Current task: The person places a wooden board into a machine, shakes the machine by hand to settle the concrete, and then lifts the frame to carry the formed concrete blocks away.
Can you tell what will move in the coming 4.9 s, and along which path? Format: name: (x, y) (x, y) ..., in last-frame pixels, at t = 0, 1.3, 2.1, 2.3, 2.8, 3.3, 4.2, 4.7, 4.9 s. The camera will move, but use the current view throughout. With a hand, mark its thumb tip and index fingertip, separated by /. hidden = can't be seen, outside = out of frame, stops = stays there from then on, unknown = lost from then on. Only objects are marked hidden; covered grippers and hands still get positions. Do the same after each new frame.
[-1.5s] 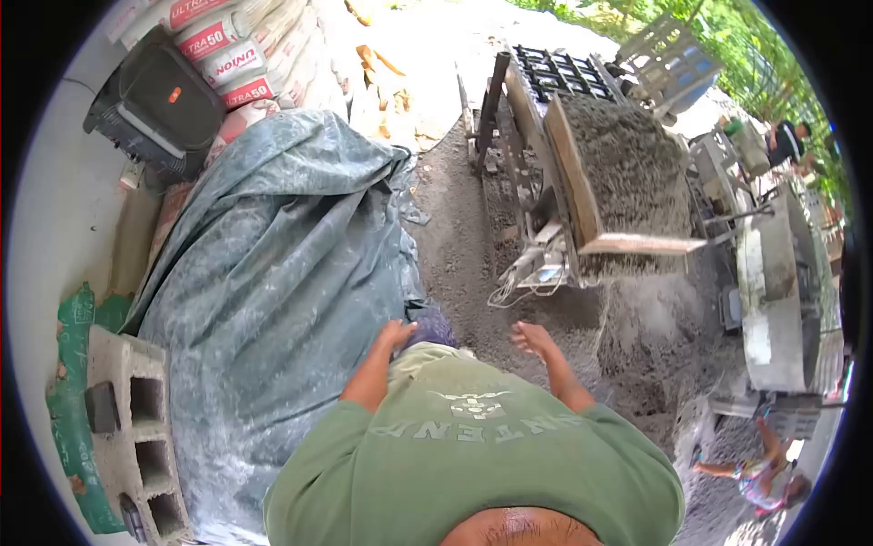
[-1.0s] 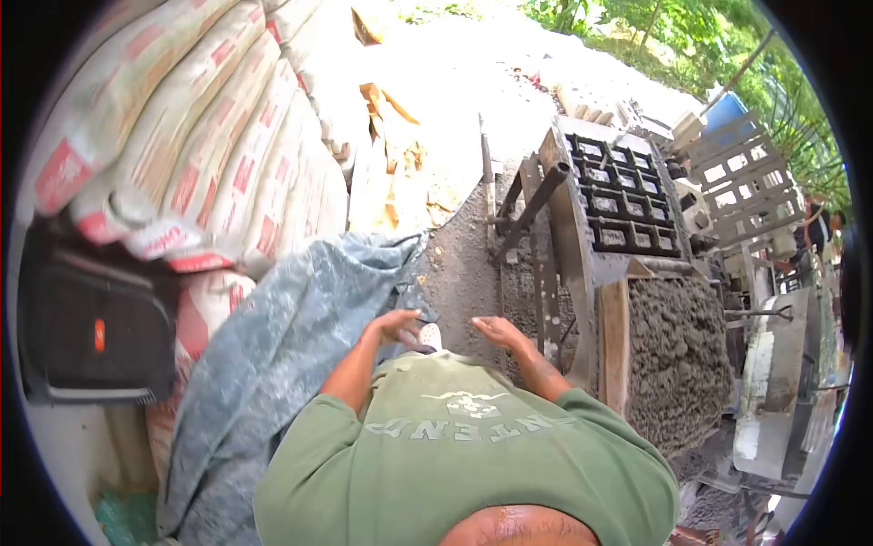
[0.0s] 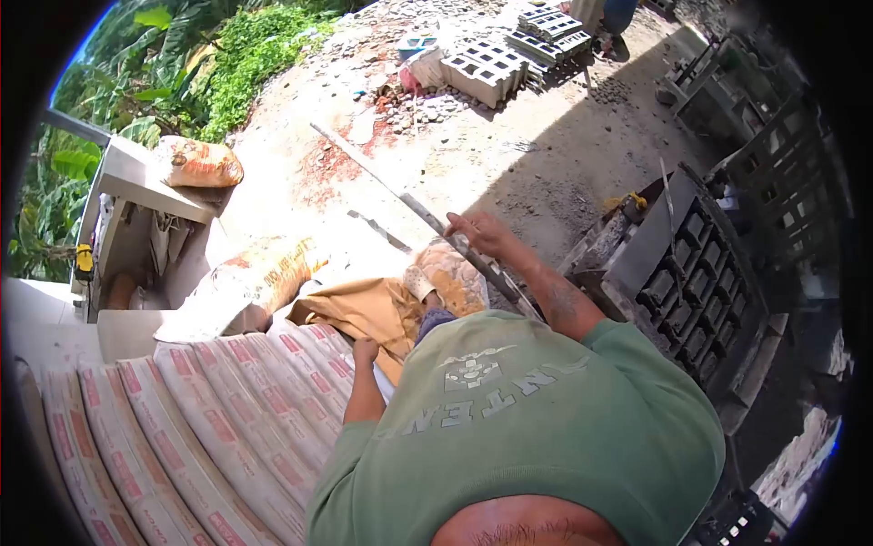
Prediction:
long flat metal lever: (420, 212) hidden (445, 277) (446, 270) (429, 257) hidden hidden hidden hidden
thin metal rod: (671, 216) (671, 216) (673, 240) (682, 238) (595, 159) (541, 179) stops
left hand: (377, 342)/(375, 338) (465, 14)/(466, 13) (660, 183)/(675, 194) (659, 177)/(670, 190) (575, 110)/(574, 113) (496, 98)/(493, 100) (538, 35)/(534, 36) (557, 38)/(552, 37) (556, 35)/(553, 34)
right hand: (454, 218)/(451, 232) (531, 126)/(529, 134) (391, 184)/(379, 209) (388, 189)/(382, 201) (416, 182)/(395, 194) (625, 159)/(626, 181) (589, 63)/(579, 65) (573, 82)/(567, 90) (578, 79)/(572, 87)

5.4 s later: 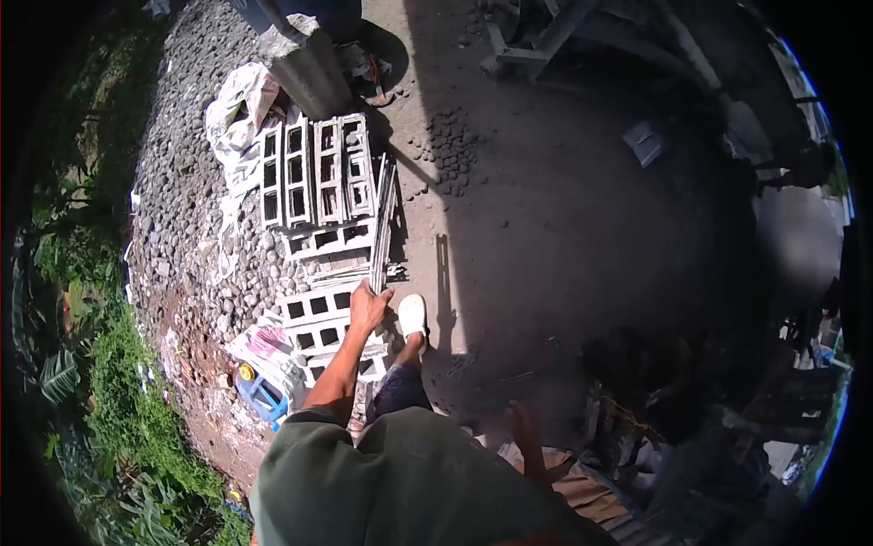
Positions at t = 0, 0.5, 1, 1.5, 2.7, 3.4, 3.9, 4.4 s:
metal concrete feed box with handle: (762, 414) (762, 414) (762, 414) (762, 414) (762, 414) (751, 409) (748, 433) (729, 456)
stack of three-holed mold boards: (382, 225) (592, 522) (664, 485) (724, 432) hidden hidden hidden hidden
left hand: (390, 292)/(377, 291) (579, 529)/(588, 517) (686, 476)/(690, 470) (737, 416)/(737, 415) (674, 471)/(685, 461) (740, 418)/(741, 412) (729, 447)/(730, 438) (700, 471)/(702, 460)
right hand: (508, 412)/(512, 403) (601, 543)/(613, 537) (653, 513)/(659, 509) (715, 467)/(716, 464) (656, 515)/(660, 516) (657, 505)/(651, 506) (660, 505)/(651, 505) (534, 512)/(531, 505)

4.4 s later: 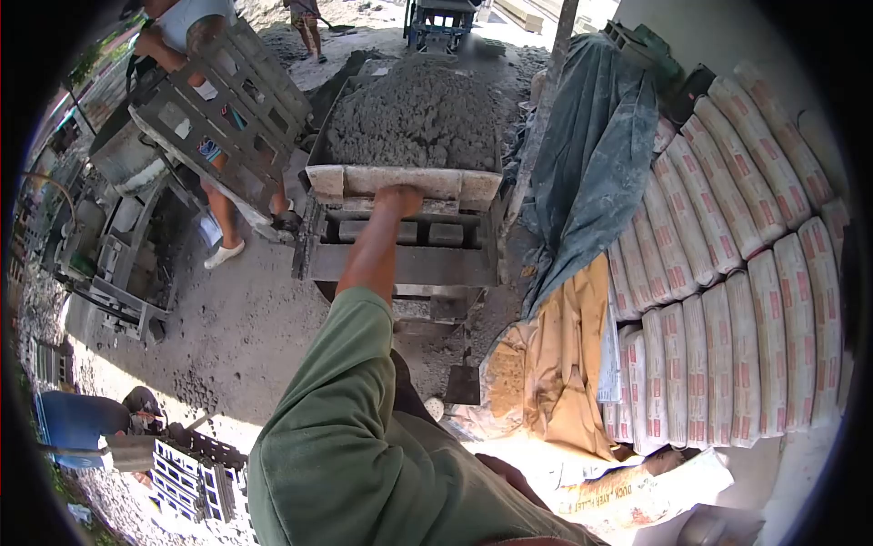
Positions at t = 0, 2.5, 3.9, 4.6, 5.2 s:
metal concrete feed box with handle: (409, 136) hidden (411, 115) (412, 142) (406, 182)

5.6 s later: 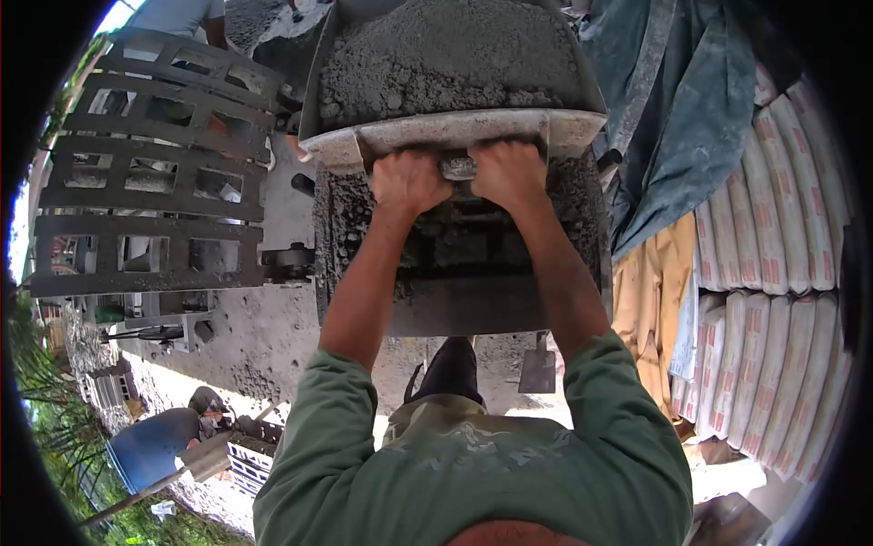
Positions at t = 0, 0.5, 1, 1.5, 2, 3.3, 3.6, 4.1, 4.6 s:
metal concrete feed box with handle: (450, 75) (449, 94) (463, 188) (459, 138) (452, 86) (448, 60) (454, 97) (464, 178) (459, 173)
left hand: (436, 179)/(432, 162) (426, 217)/(426, 194) (433, 341)/(433, 322) (436, 246)/(433, 223) (422, 194)/(423, 175) (424, 137)/(422, 126) (423, 226)/(425, 205) (435, 329)/(431, 305) (432, 325)/(431, 298)
right hand: (490, 174)/(477, 156) (483, 214)/(482, 194) (508, 338)/(507, 323) (508, 244)/(505, 223) (493, 192)/(488, 171) (489, 129)/(484, 120) (495, 224)/(490, 205) (502, 326)/(501, 315) (504, 316)/(497, 304)

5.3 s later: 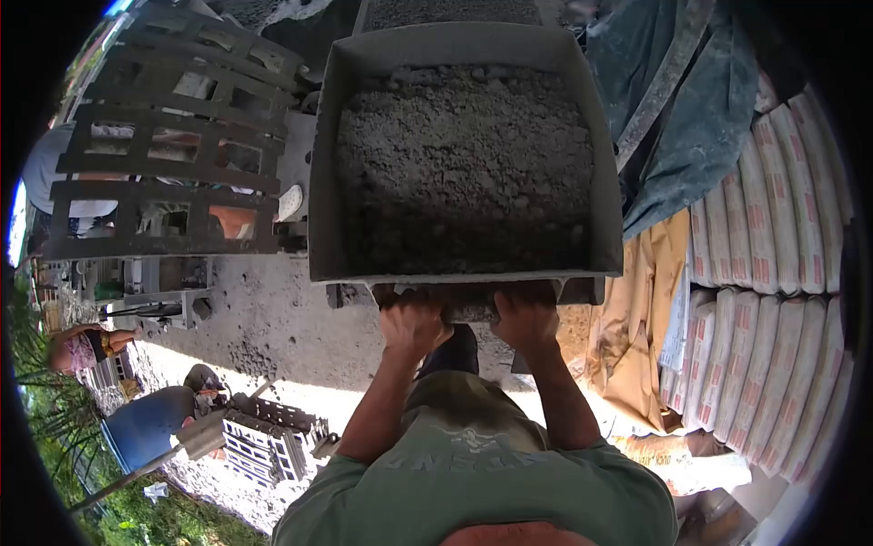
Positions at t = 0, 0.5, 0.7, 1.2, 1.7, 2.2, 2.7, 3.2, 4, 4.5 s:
metal concrete feed box with handle: (464, 164) (457, 50) (459, 109) (468, 183) (454, 33) (465, 200) (471, 171) (472, 175) (466, 186) (466, 192)
left hand: (440, 303)/(441, 284) (436, 133)/(428, 120) (432, 228)/(432, 207) (437, 327)/(441, 308) (438, 98)/(435, 88) (443, 281)/(444, 257) (436, 307)/(438, 278) (438, 297)/(430, 278) (436, 295)/(427, 283) (440, 305)/(429, 285)
right hand: (501, 306)/(500, 288) (494, 139)/(491, 126) (502, 226)/(500, 211) (503, 321)/(504, 312) (491, 97)/(487, 87) (503, 317)/(499, 298) (488, 312)/(497, 292) (477, 319)/(489, 288) (556, 484)/(554, 484) (543, 473)/(544, 467)

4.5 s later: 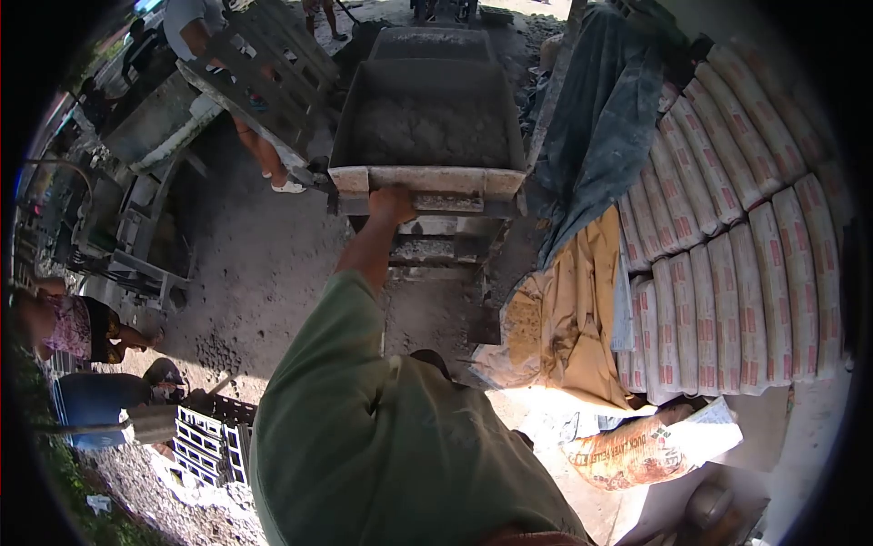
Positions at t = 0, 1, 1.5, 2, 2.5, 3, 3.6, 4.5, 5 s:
metal concrete feed box with handle: (430, 132) (433, 130) (431, 133) (430, 135) (427, 143) (431, 95) (428, 136) (429, 59) (428, 116)
left hand: (409, 209)/(401, 200) (404, 209)/(397, 201) (406, 208)/(400, 203) (407, 211)/(400, 209) (404, 223)/(408, 210) (419, 134)/(417, 126) (408, 194)/(416, 176) (414, 100)/(413, 96) (407, 196)/(406, 186)
right hand: (509, 428)/(509, 424) (548, 411)/(545, 410) (512, 437)/(509, 436) (529, 355)/(530, 351) (460, 229)/(458, 213) (454, 138)/(452, 128) (457, 185)/(455, 178) (452, 100)/(451, 95) (461, 195)/(457, 187)

